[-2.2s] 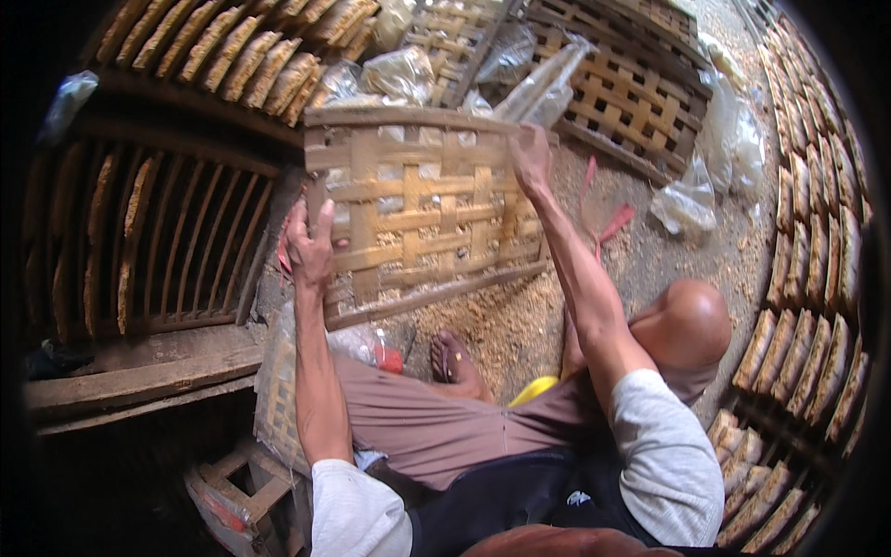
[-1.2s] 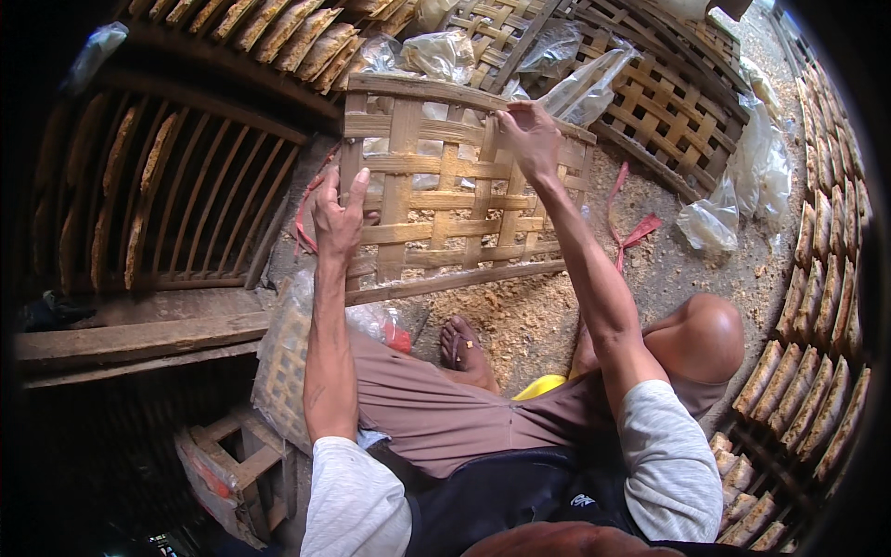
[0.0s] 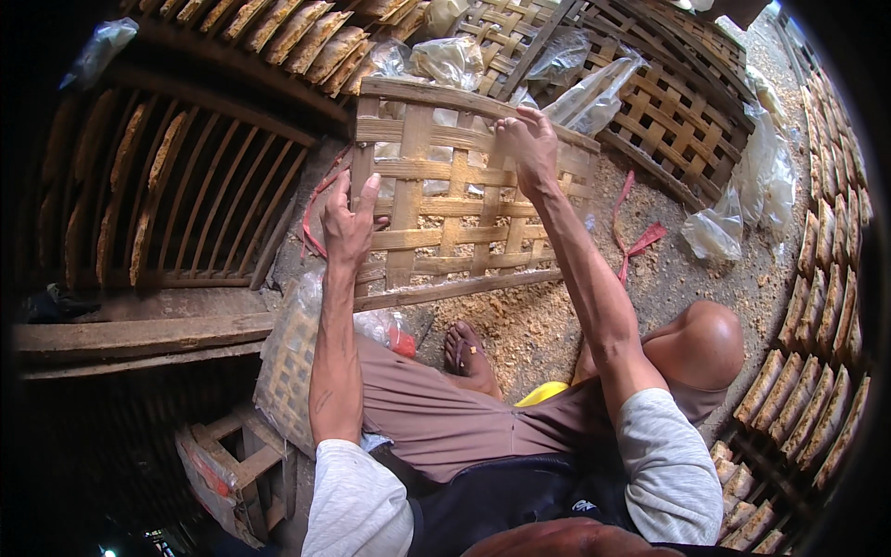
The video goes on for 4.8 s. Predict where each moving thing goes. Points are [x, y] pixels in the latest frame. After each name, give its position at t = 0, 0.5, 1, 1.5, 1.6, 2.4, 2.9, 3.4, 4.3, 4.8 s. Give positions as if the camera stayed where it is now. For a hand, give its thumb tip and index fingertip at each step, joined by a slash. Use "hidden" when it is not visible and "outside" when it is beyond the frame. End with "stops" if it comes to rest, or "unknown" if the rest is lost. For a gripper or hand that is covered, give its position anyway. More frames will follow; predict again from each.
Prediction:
right hand: [507, 118]/[515, 110] [497, 119]/[500, 114] [472, 113]/[484, 108] [486, 112]/[494, 107] [490, 113]/[496, 106] [507, 117]/[510, 114] [490, 117]/[504, 109] [479, 108]/[491, 95] [427, 136]/[428, 128] [433, 150]/[446, 132]

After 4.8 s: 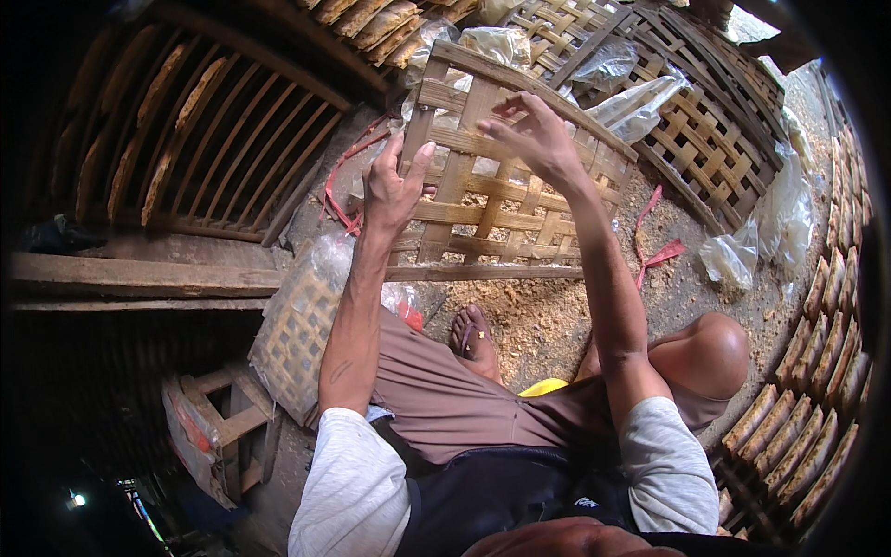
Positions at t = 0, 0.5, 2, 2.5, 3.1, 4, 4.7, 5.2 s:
woven bamboo tray: [504, 174] [504, 176] [502, 176] [510, 171] [512, 170] [512, 167] [491, 181] [482, 176]
left hand: [429, 146]/[420, 142] [429, 151]/[421, 136] [433, 150]/[421, 143] [438, 147]/[425, 142] [442, 152]/[430, 141] [439, 146]/[426, 138] [420, 143]/[403, 133] [397, 124]/[410, 124]
right hand: [481, 128]/[494, 113] [458, 117]/[469, 94] [441, 118]/[441, 89] [459, 85]/[465, 55] [457, 85]/[459, 60] [458, 118]/[457, 94] [642, 100]/[653, 83] [429, 225]/[419, 196]

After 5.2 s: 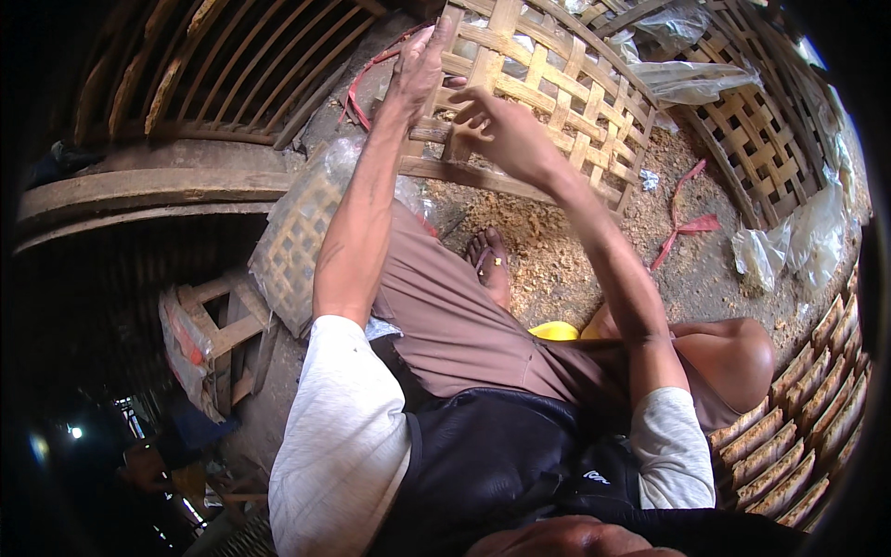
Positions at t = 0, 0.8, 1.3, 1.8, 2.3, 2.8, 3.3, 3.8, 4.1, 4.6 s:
left hand: [447, 23]/[458, 29] [456, 14]/[472, 33] [460, 16]/[475, 25] [458, 19]/[472, 37] [452, 30]/[460, 31] [463, 23]/[466, 26] [469, 23]/[472, 24] [455, 26]/[480, 25] [468, 30]/[477, 27] [465, 31]/[467, 27]
right hand: [466, 134]/[459, 102] [453, 159]/[446, 132] [464, 159]/[475, 149] [473, 161]/[476, 152] [481, 155]/[482, 141] [465, 168]/[473, 150] [493, 167]/[492, 157] [490, 163]/[483, 154] [482, 164]/[480, 155] [497, 158]/[493, 148]

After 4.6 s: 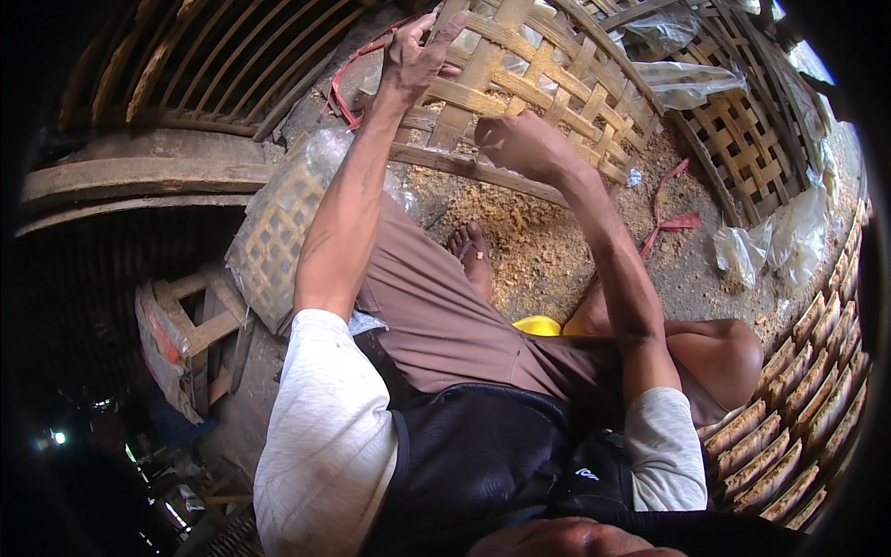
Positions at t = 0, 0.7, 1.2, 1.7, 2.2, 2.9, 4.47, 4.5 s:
woven bamboo tray: [526, 92] [527, 93] [529, 95] [530, 95] [551, 95] stops
left hand: [465, 20]/[466, 18] [466, 24]/[463, 15] [470, 23]/[463, 17] [465, 21]/[464, 20] [463, 21]/[456, 22] [475, 24]/[448, 23] stops
right hand: [486, 149]/[482, 139] [503, 150]/[499, 142] [453, 166]/[476, 156] [514, 162]/[509, 156] [493, 160]/[499, 151] [501, 167]/[506, 160] [503, 182]/[502, 173] [502, 180]/[501, 171]

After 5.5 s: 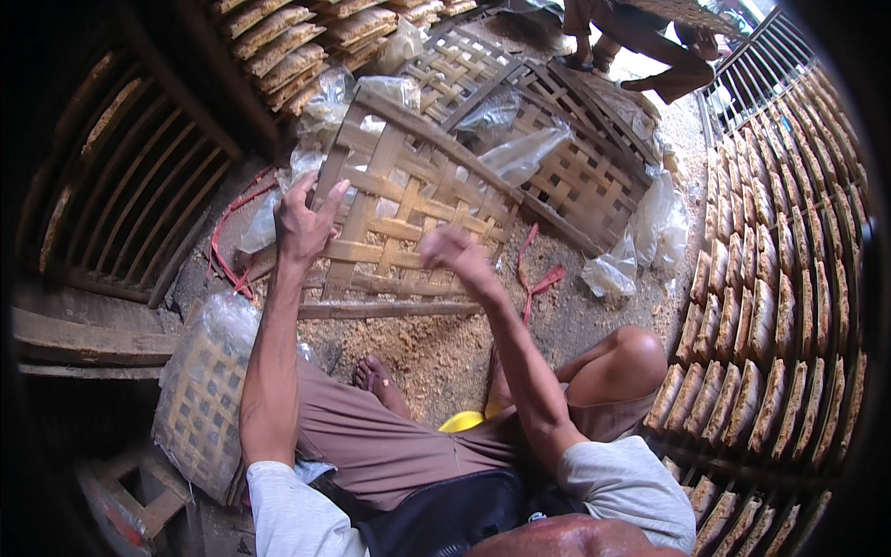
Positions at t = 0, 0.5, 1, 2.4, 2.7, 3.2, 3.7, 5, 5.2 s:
woven bamboo tray: [406, 216] [411, 215] [389, 201] [429, 162] [420, 167] [425, 154] [452, 119] [207, 396] [208, 395]
left hand: [344, 184]/[332, 178] [358, 186]/[347, 190] [242, 175]/[241, 172] [229, 181]/[233, 206] [230, 187]/[234, 198] [399, 276]/[404, 199] [355, 203]/[352, 187] [227, 440]/[233, 439] [231, 443]/[237, 441]
right hand: [436, 249]/[431, 247] [524, 216]/[516, 219] [514, 243]/[507, 239] [559, 206]/[516, 184] [551, 200]/[518, 181] [556, 202]/[526, 185] [561, 187]/[519, 166] [505, 189]/[494, 184] [494, 195]/[483, 189]

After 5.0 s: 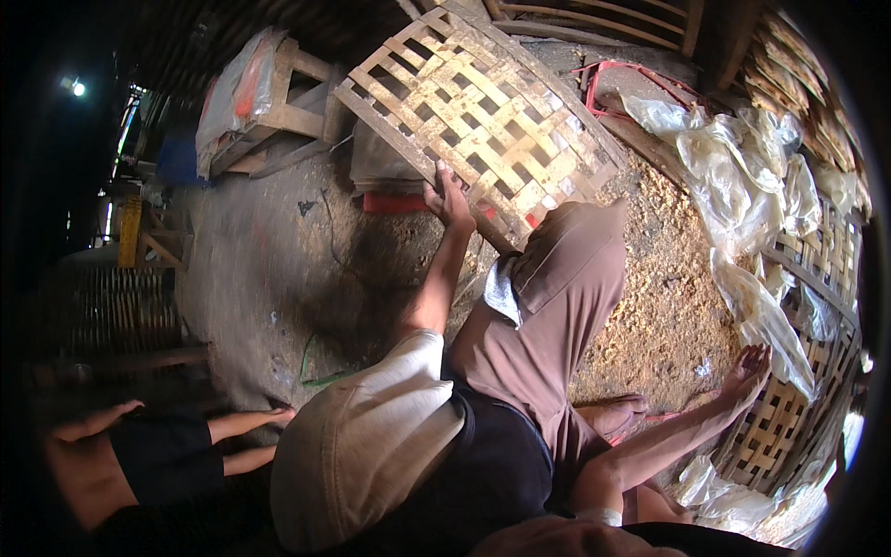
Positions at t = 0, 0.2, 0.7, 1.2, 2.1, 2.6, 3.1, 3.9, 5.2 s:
woven bamboo tray: [480, 123] [479, 123] [453, 159] [452, 130] [480, 119] stops
translucent plastic sheet: [763, 317] [763, 317] [763, 317] [763, 317] [763, 317] [763, 317] [775, 323] [736, 315] [753, 322]
left hand: [441, 159]/[442, 163] [439, 164]/[441, 168] [420, 199]/[425, 198] [440, 163]/[447, 170] [738, 250]/[756, 214] [690, 284]/[706, 260] [692, 280]/[712, 251] [717, 318]/[779, 291] [750, 330]/[788, 279]
right hand: [766, 362]/[767, 348] [761, 352]/[762, 338] [749, 349]/[750, 333] [746, 343]/[743, 329] [744, 363]/[740, 365] [760, 351]/[752, 344] [775, 330]/[776, 330] [778, 326]/[783, 311] [799, 365]/[803, 347]

